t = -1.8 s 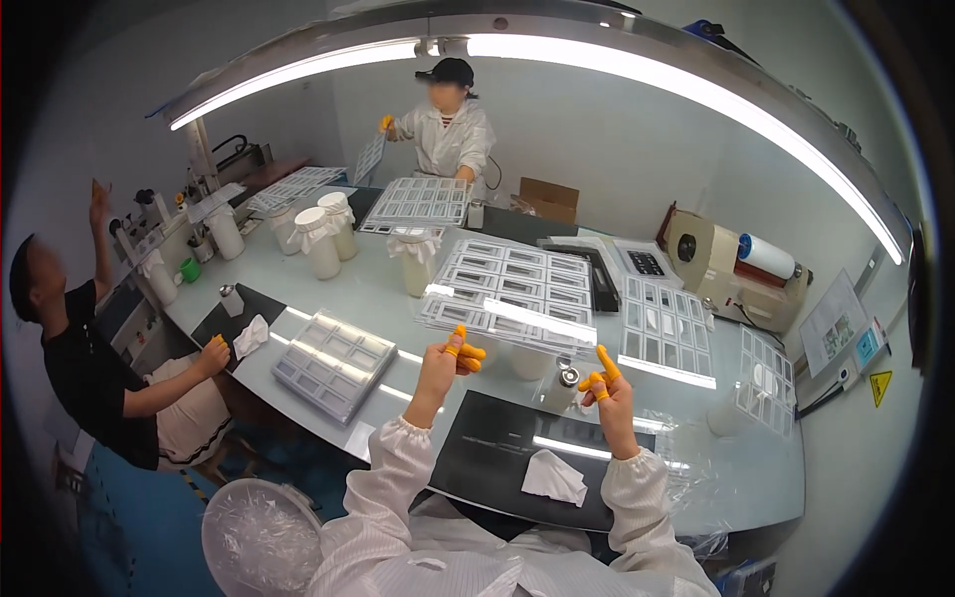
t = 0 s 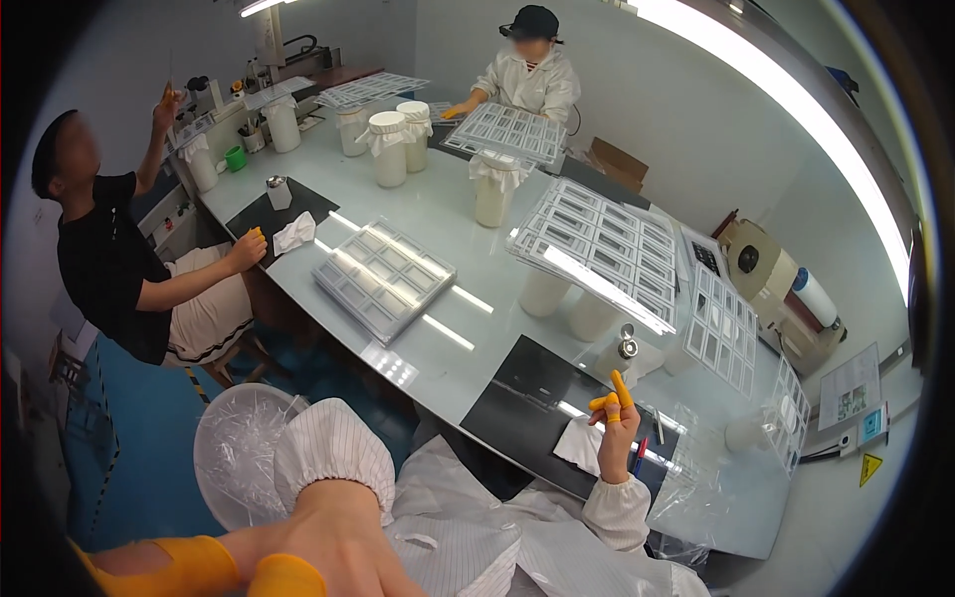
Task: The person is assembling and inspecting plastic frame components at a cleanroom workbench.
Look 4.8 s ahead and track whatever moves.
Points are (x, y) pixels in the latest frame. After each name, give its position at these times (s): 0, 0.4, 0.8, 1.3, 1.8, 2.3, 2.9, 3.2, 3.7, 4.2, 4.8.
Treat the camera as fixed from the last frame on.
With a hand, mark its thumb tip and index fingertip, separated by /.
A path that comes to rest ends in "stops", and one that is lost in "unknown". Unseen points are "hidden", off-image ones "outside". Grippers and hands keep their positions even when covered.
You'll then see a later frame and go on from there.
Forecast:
clear sheet with grey frame grid: (384, 276) (384, 276) (384, 276) (384, 276) (384, 276) (384, 276) (384, 276) (384, 276) (394, 276) (344, 345) (526, 429)
right hand: (616, 396)/(613, 378) (623, 401)/(621, 384) (624, 405)/(623, 388) (621, 410)/(622, 391) (621, 410)/(622, 392) (634, 417)/(636, 401) (626, 411)/(627, 395) (627, 413)/(625, 399) (612, 424)/(611, 408) (572, 420)/(569, 393) (589, 489)/(585, 454)

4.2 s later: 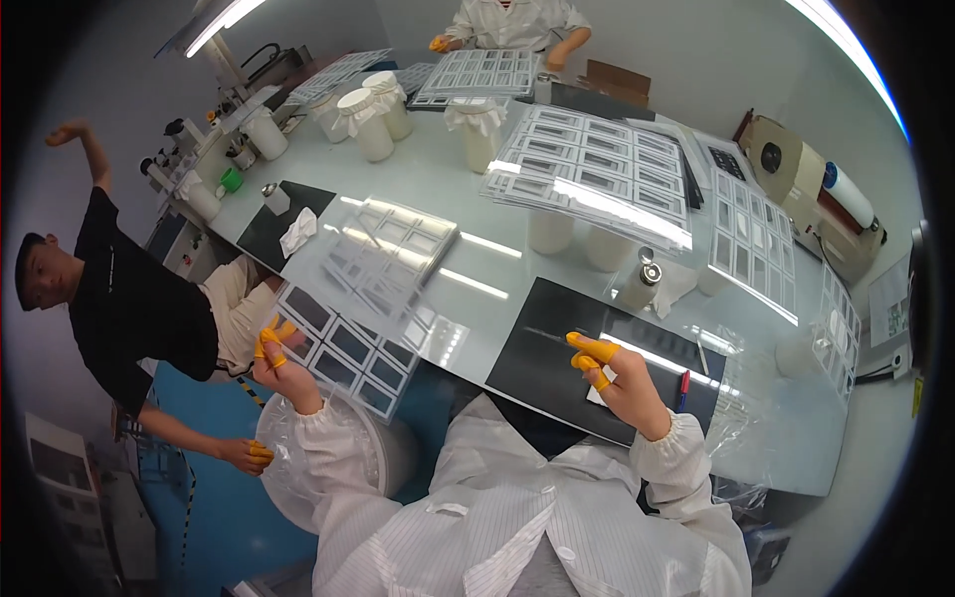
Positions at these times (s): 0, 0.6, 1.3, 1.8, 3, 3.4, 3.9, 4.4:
clear sheet with grey frame grid: (346, 331) (545, 387) (626, 404) (594, 413) (630, 417) (600, 427) (651, 412) (613, 428)
left hand: (270, 341)/(281, 327) (454, 351)/(478, 349) (472, 344)/(495, 339) (508, 342)/(530, 338) (485, 339)/(492, 311) (495, 341)/(508, 317) (491, 341)/(514, 334) (559, 373)/(576, 382)
right hand: (589, 371)/(580, 341) (580, 465)/(560, 429) (599, 519)/(598, 488) (474, 565)/(437, 544) (462, 596)/(433, 567) outside outside/(445, 585) (609, 351)/(607, 311)

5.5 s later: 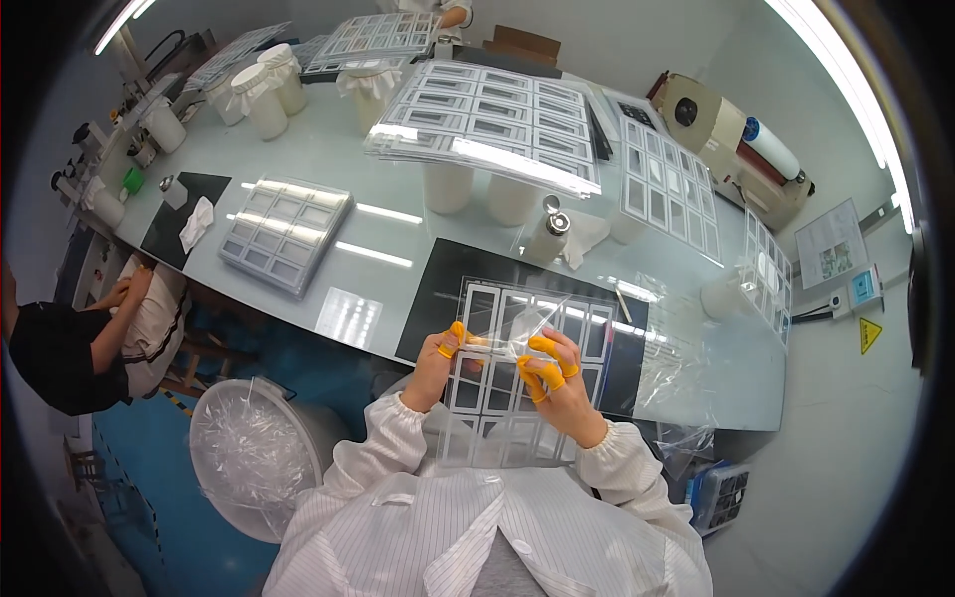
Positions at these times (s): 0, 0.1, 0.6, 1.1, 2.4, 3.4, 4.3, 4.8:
clear sheet with grey frame grid: (522, 373) (524, 367) (428, 379) (311, 349) (554, 388) (418, 363) (509, 345) (528, 365)
clear protective film: (522, 331) (524, 325) (435, 388) (561, 434) (682, 386) (682, 386) hidden hidden
clear protective film: hidden hidden hidden hidden hidden (663, 443) (699, 396) (699, 396)
left hand: (455, 331)/(479, 344) (450, 316)/(474, 332) (331, 333)/(353, 345) (223, 321)/(229, 315) (448, 322)/(473, 330) (311, 335)/(327, 324) (419, 410)/(430, 400) (453, 438)/(444, 418)
right hand: (523, 379)/(523, 365) (517, 366)/(523, 338) (465, 426)/(445, 423) (711, 420)/(691, 417) (568, 355)/(548, 332) (726, 426)/(716, 426) (612, 397)/(593, 393) (627, 397)/(609, 401)

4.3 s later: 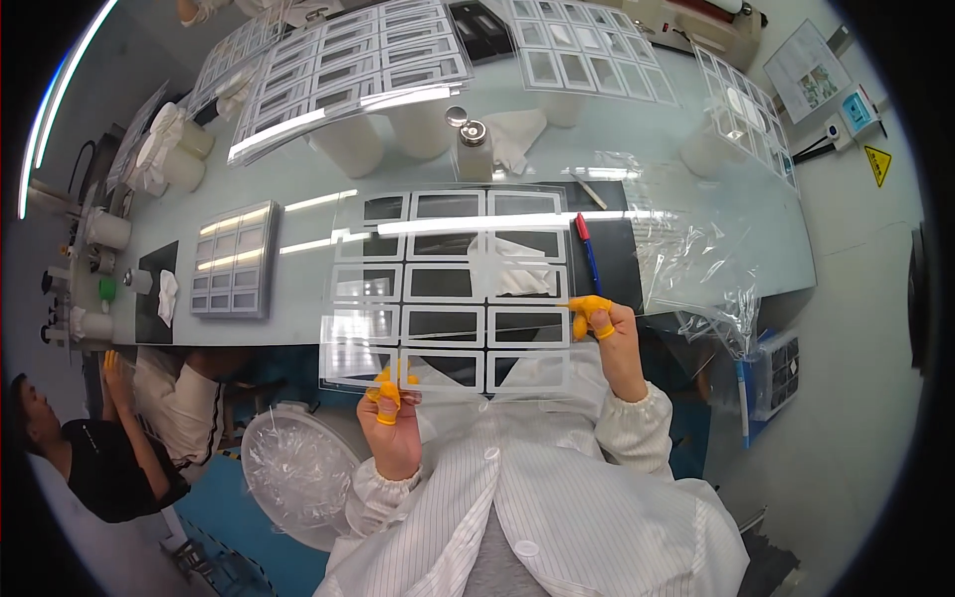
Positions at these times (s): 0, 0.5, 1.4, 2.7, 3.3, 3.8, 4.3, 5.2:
clear sheet with grey frame grid: (448, 291) (470, 308) (479, 290) outside outside hidden hidden hidden
white wiping cloth: (510, 266) (510, 266) (510, 266) (510, 266) (526, 256) (481, 142) (475, 138) (494, 170)
left hand: (377, 396)/(389, 379) (404, 421)/(401, 397) (435, 423)/(424, 389) (191, 186)/(228, 134) (165, 251)/(187, 195) (80, 279)/(105, 176) (74, 268)/(97, 177) unknown
right hand: (595, 309)/(576, 308) (613, 305)/(596, 315) (619, 295)/(597, 306) (508, 242)/(507, 231) (542, 225)/(538, 221) (495, 140)/(503, 150) (489, 156)/(492, 147) (499, 192)/(498, 164)

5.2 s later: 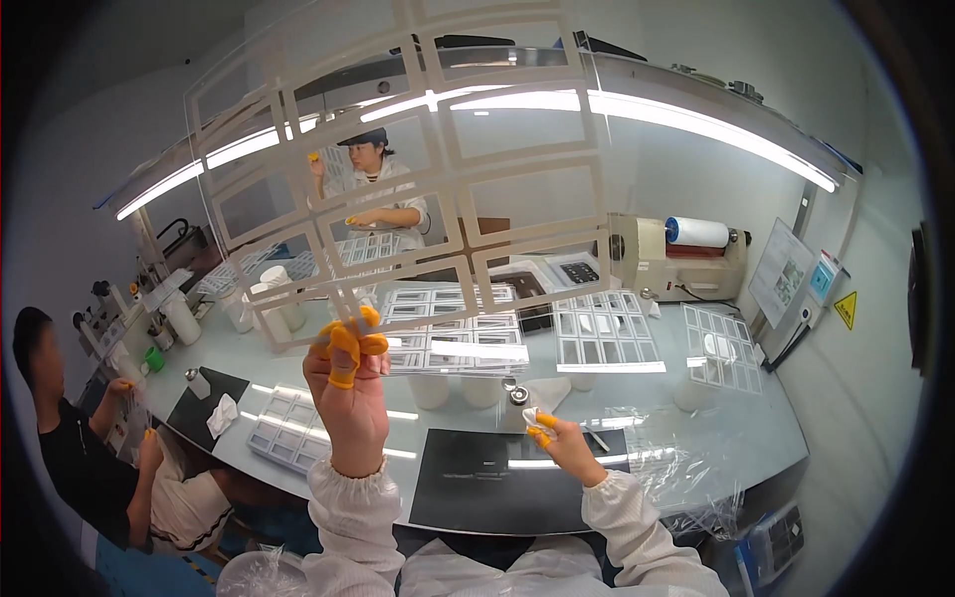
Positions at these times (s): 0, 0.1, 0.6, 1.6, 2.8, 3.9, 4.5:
clear sheet with grey frame grid: (403, 164) (406, 158) (489, 176) (557, 224) (545, 303) (524, 321) (470, 386)
white wiping cloth: (533, 419) (537, 421) (566, 443) (575, 470) (576, 463) (720, 256) (679, 369)
left hand: (332, 351)/(351, 330) (332, 349)/(352, 328) (416, 356)/(431, 335) (481, 368)/(495, 349) (459, 419)/(471, 404) (443, 431)/(453, 414) (341, 436)/(361, 422)
right hand: (533, 434)/(535, 415) (538, 437)/(540, 419) (565, 459)/(568, 443) (575, 474)/(576, 464) (576, 472)/(577, 461) (718, 303)/(726, 260) (677, 395)/(677, 378)

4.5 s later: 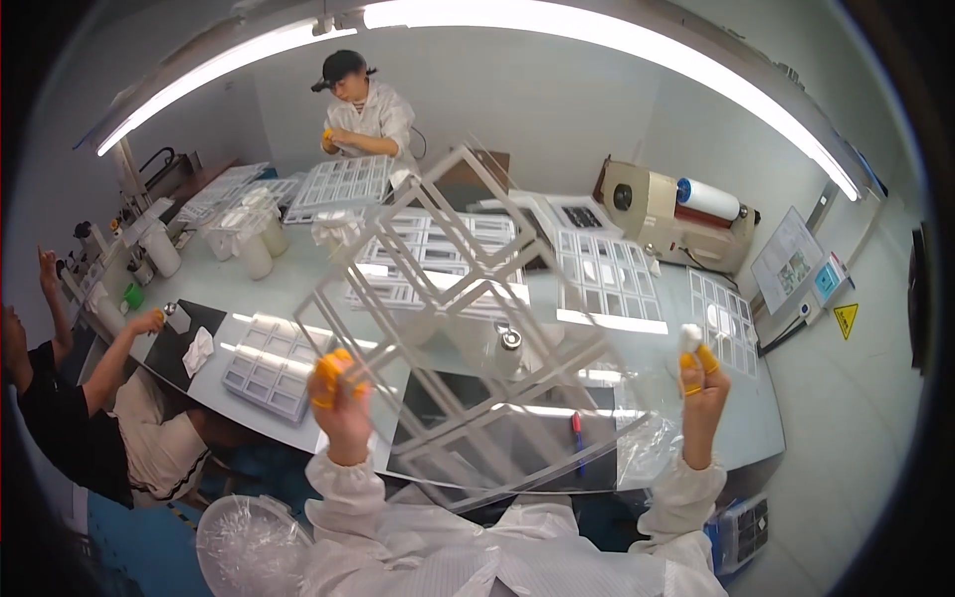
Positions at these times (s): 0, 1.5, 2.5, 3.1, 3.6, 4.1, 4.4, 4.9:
clear sheet with grey frame grid: (466, 328) (447, 382) (431, 345) (463, 361) (509, 392) (469, 377) stops
white wiping cloth: (691, 337) (576, 429) (578, 403) (542, 423) stops
blue marker pen: (579, 449) (579, 449) hidden hidden (443, 433) (549, 424) (577, 439) (586, 437)
red pen cap: (577, 422) (577, 422) hidden hidden (415, 426) (392, 415) (385, 416) (382, 416)
left hand: (315, 382)/(339, 366) (297, 364)/(318, 348) (270, 354)/(288, 346) (319, 369)/(339, 360) (380, 390)/(401, 387) (345, 383)/(364, 379) stops
right hand: (685, 366)/(687, 347) (583, 441)/(570, 435) (598, 413)/(568, 396) (576, 420)/(580, 407) (444, 436)/(437, 421) (527, 425)/(523, 406) (564, 443)/(564, 422) (566, 440)/(570, 420)

